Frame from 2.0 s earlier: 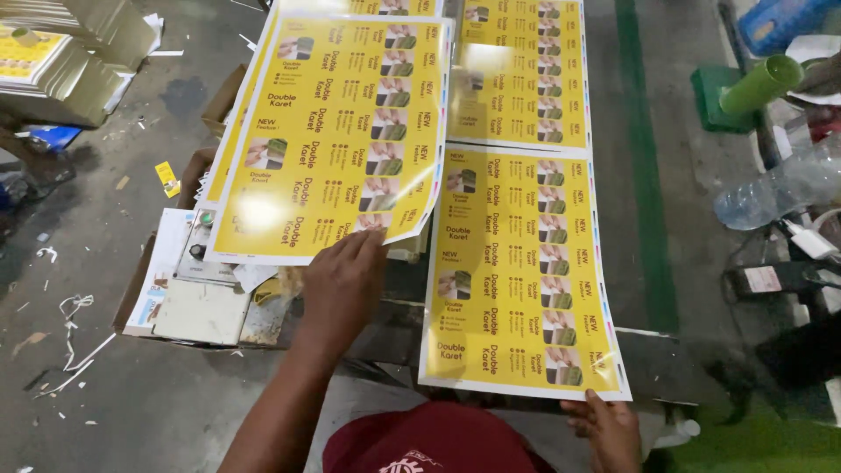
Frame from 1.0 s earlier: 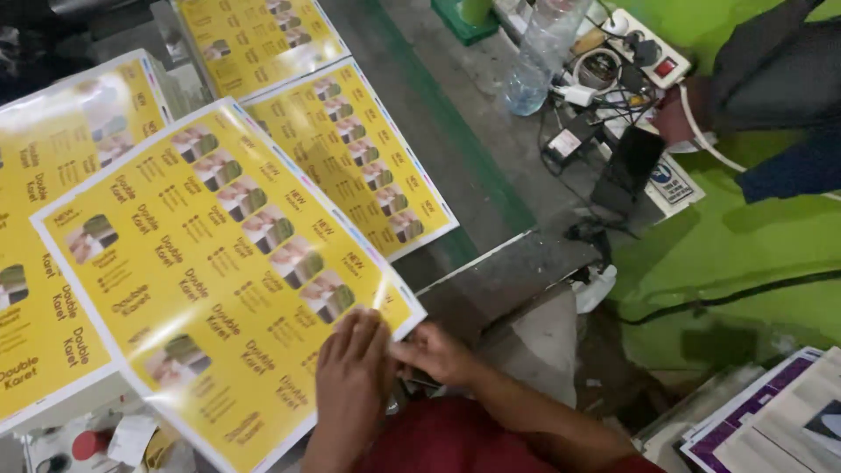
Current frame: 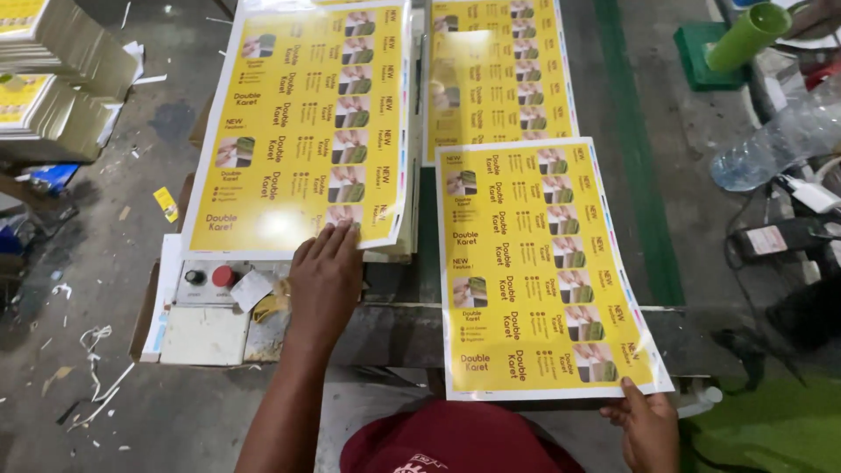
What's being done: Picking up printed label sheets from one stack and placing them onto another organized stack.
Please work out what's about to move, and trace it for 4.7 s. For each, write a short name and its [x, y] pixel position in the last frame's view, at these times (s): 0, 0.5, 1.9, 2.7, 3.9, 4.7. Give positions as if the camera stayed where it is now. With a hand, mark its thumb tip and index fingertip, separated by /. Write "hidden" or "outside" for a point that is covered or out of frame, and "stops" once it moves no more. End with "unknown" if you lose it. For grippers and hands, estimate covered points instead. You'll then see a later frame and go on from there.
yellow printed label sheet: [541, 269] [517, 246] [510, 81] [510, 81] [510, 81] hidden
yellow printed label sheet: [309, 125] [304, 143] [484, 238] [515, 258] [500, 52] [500, 52]
yellow printed label sheet: hidden hidden [313, 123] [304, 140] [410, 227] [538, 272]
yellow printed label sheet: hidden hidden hidden hidden [281, 109] [306, 135]
left hand: [358, 251]/[351, 228] [357, 248]/[353, 231] [369, 244]/[348, 214] [345, 249]/[339, 230] [501, 347]/[496, 315] [344, 255]/[342, 230]
right hand: [629, 384]/[625, 382] [598, 360]/[592, 358] [591, 357]/[586, 348] [601, 374]/[596, 373] [538, 322]/[529, 310] [610, 386]/[603, 382]

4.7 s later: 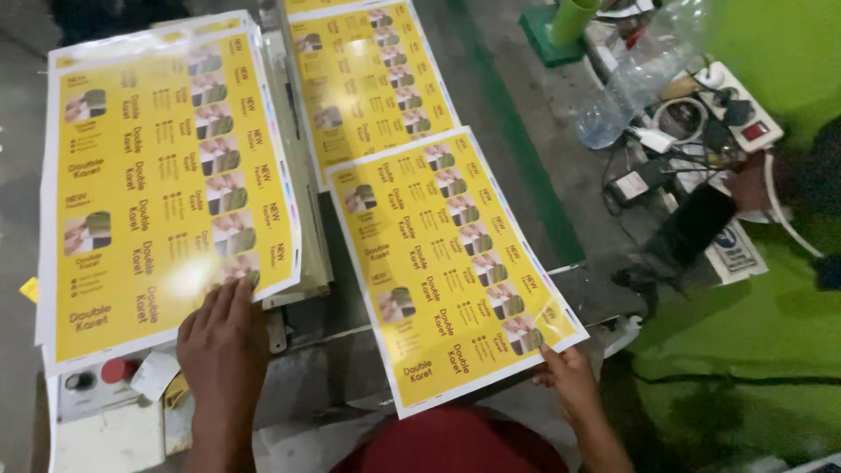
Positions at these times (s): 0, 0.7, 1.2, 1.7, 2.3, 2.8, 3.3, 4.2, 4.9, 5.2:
yellow printed label sheet: [449, 269] [400, 242] [327, 88] [327, 88] [327, 88] [327, 88] [327, 88] [327, 88] hidden hidden
yellow printed label sheet: [168, 191] [156, 214] [189, 245] [329, 261] [449, 263] [421, 261] [398, 216] [331, 110] stops
yellow printed label sheet: hidden [81, 73] [81, 73] [81, 73] [141, 189] [133, 213] [148, 236] [383, 275] [408, 283] [372, 279]
yellow printed label sheet: hidden hidden hidden hidden hidden hidden [110, 63] [110, 63] [165, 204] [170, 207]
left hand: [252, 306]/[242, 280] [267, 311]/[258, 289] [331, 329]/[325, 304] [401, 343]/[380, 306] [257, 301]/[239, 276] [250, 308]/[238, 293] [275, 321]/[265, 298] [288, 284]/[257, 256] [251, 305]/[239, 288] [263, 310]/[254, 293]
right hand: [546, 350]/[540, 348] [502, 319]/[498, 317] [485, 323]/[480, 306] [487, 317]/[480, 306] [555, 338]/[553, 331] [528, 338]/[525, 340] [507, 304]/[506, 292] [528, 329]/[522, 327] [540, 346]/[537, 346] [515, 343]/[509, 343]

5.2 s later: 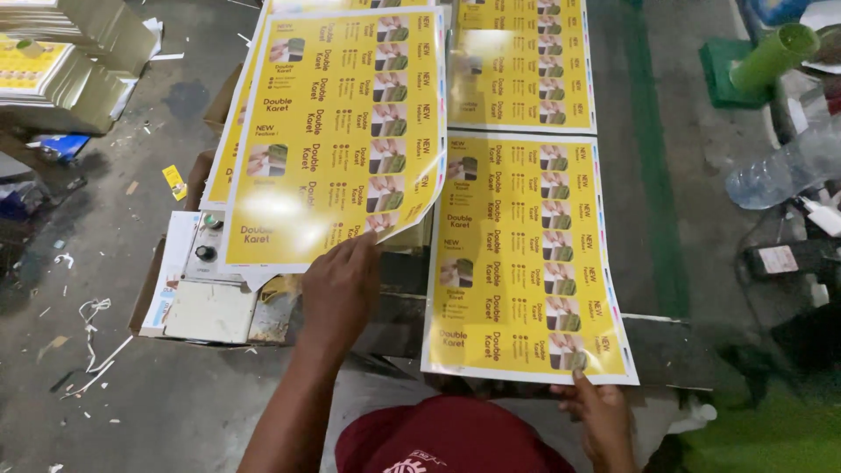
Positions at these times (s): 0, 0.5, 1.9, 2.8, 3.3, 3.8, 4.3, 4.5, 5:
yellow printed label sheet: [528, 254] [521, 57] [521, 57] [521, 57] [521, 57] [521, 57] hidden hidden hidden
yellow printed label sheet: [339, 138] [353, 159] [543, 275] [524, 91] stops
yellow printed label sheet: hidden [339, 4] [329, 128] [345, 156] [442, 224] [528, 257] [539, 272] [533, 271] [527, 238]
yellow printed label sheet: hidden hidden hidden [323, 109] [323, 109] [323, 109] [328, 131] [344, 148] [343, 149]
left hand: [374, 253]/[372, 236] [399, 275]/[403, 252] [354, 244]/[347, 221] [381, 267]/[381, 246] [515, 359]/[510, 322] [384, 248]/[352, 207] [359, 242]/[354, 220] [374, 253]/[373, 234] [377, 255]/[374, 239]
right hand: [581, 375]/[574, 373] [572, 348]/[572, 330] [614, 394]/[608, 392] [578, 347]/[582, 328] [533, 345]/[522, 331] [601, 380]/[595, 371] [608, 391]/[603, 388] [601, 392]/[597, 392] [583, 352]/[579, 347]

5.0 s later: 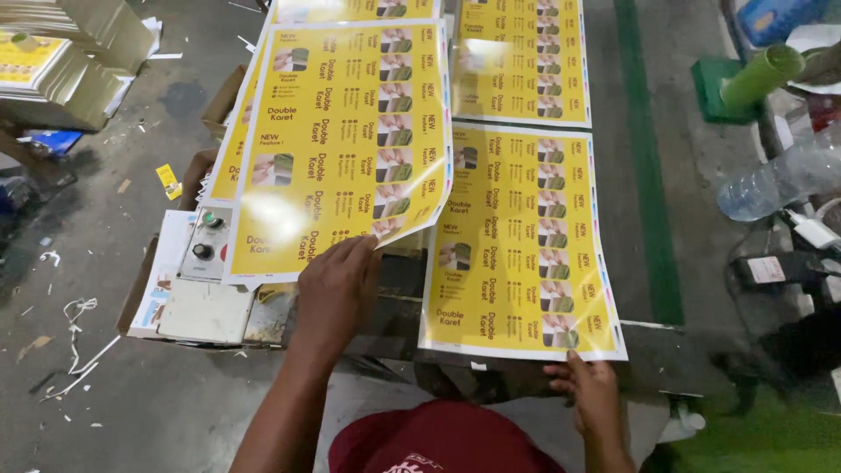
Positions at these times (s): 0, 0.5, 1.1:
yellow printed label sheet: [520, 239] [519, 193] [519, 193]
yellow printed label sheet: [344, 150] [344, 158] [478, 215]
left hand: [376, 254]/[373, 238] [392, 270]/[392, 248] [470, 311]/[461, 272]
right hand: [574, 354]/[569, 350] [576, 331]/[577, 314] [562, 343]/[556, 329]

